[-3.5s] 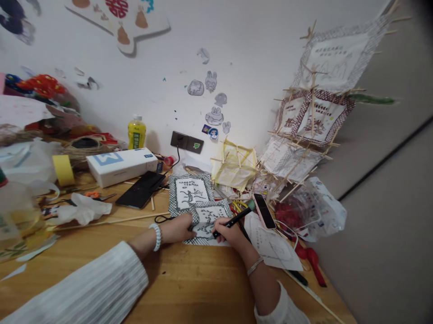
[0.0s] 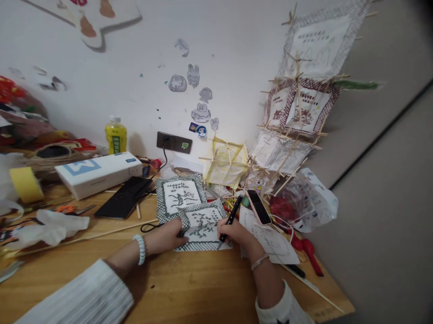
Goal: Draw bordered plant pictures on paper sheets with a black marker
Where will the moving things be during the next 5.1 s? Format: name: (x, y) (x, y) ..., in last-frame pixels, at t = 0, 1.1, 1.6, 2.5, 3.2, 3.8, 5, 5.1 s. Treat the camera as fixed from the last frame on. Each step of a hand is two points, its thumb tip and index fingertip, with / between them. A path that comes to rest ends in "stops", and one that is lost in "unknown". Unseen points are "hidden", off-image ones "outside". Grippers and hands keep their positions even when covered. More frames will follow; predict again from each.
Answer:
black marker: (231, 219) (235, 217) (234, 217) (240, 223) (216, 227) stops
left hand: (189, 240)/(190, 233) (187, 238)/(187, 234) (187, 238)/(188, 233) (190, 241)/(195, 233) (191, 246)/(195, 238) (191, 247)/(198, 236) stops
right hand: (220, 231)/(219, 236) (223, 226)/(220, 232) (226, 233)/(224, 238) (209, 229)/(211, 231) (194, 239)/(200, 244) (199, 234)/(204, 238) (196, 241)/(201, 245) (197, 240)/(201, 245)

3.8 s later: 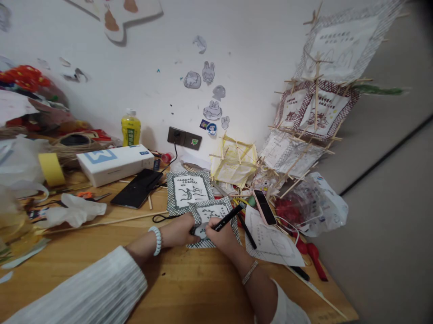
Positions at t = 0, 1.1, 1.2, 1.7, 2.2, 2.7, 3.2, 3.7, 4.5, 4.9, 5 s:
black marker: (225, 220) (226, 221) (226, 221) (228, 219) (228, 220) (228, 220) (230, 218) (230, 219) (230, 219) (234, 217) (235, 217)
left hand: (199, 240)/(205, 230) (200, 241)/(207, 230) (199, 242)/(208, 229) (198, 243)/(216, 218) (198, 243)/(209, 228) (199, 243)/(215, 219) stops
right hand: (207, 228)/(212, 233) (204, 235)/(208, 239) (205, 234)/(209, 239) (209, 231)/(212, 235) (207, 233)/(209, 237) (208, 234)/(211, 238) (212, 230)/(214, 234) (211, 233)/(213, 237) (213, 231)/(215, 236) stops

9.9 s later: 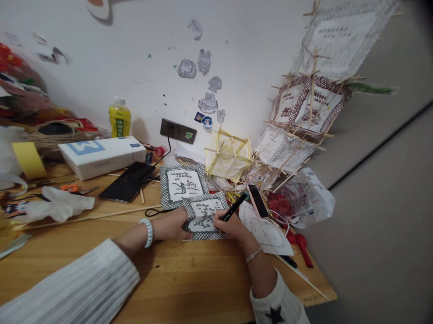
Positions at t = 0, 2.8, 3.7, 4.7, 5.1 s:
black marker: (233, 209) (242, 205) (245, 209) (234, 212) (233, 212)
paper sheet with crosshatched border and leafy branch drawing: (206, 216) (198, 197) (190, 236) (185, 238) (185, 238)
left hand: (193, 235)/(208, 215) (184, 193)/(194, 176) (194, 229)/(203, 229) (192, 230)/(206, 232) (191, 230)/(206, 232)
right hand: (215, 222)/(217, 226) (236, 198)/(222, 202) (222, 209)/(222, 210) (213, 216)/(213, 221) (215, 218)/(214, 223)

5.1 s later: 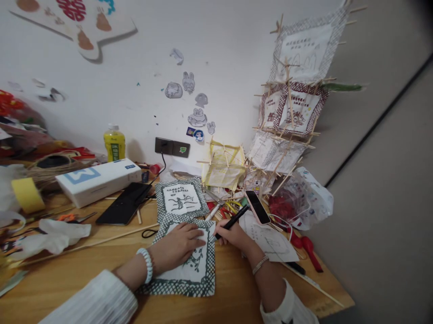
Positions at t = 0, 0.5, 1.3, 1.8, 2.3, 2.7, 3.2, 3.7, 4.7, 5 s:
right hand: (215, 230)/(214, 236) (217, 228)/(216, 234) (215, 229)/(215, 235) (215, 226)/(214, 232) (216, 221)/(215, 230) (212, 228)/(215, 232) (212, 230)/(214, 234) (216, 233)/(216, 236) stops

